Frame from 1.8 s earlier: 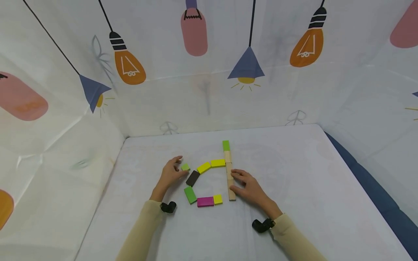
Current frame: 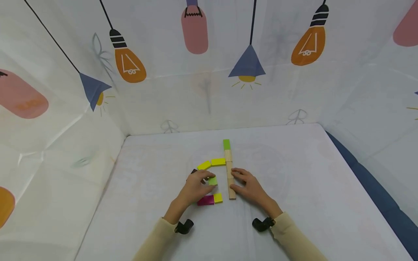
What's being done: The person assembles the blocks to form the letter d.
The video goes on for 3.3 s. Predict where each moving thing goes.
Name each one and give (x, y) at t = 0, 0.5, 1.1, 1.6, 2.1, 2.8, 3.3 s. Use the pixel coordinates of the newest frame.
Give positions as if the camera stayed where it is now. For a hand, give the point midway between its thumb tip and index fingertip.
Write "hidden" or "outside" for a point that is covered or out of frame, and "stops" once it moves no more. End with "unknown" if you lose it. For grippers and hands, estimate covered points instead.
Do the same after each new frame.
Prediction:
small light green cube block: (213, 181) (223, 193) (225, 195) stops
left hand: (216, 184) (227, 196) (229, 199) (230, 199) (229, 200) (230, 200) (215, 196)

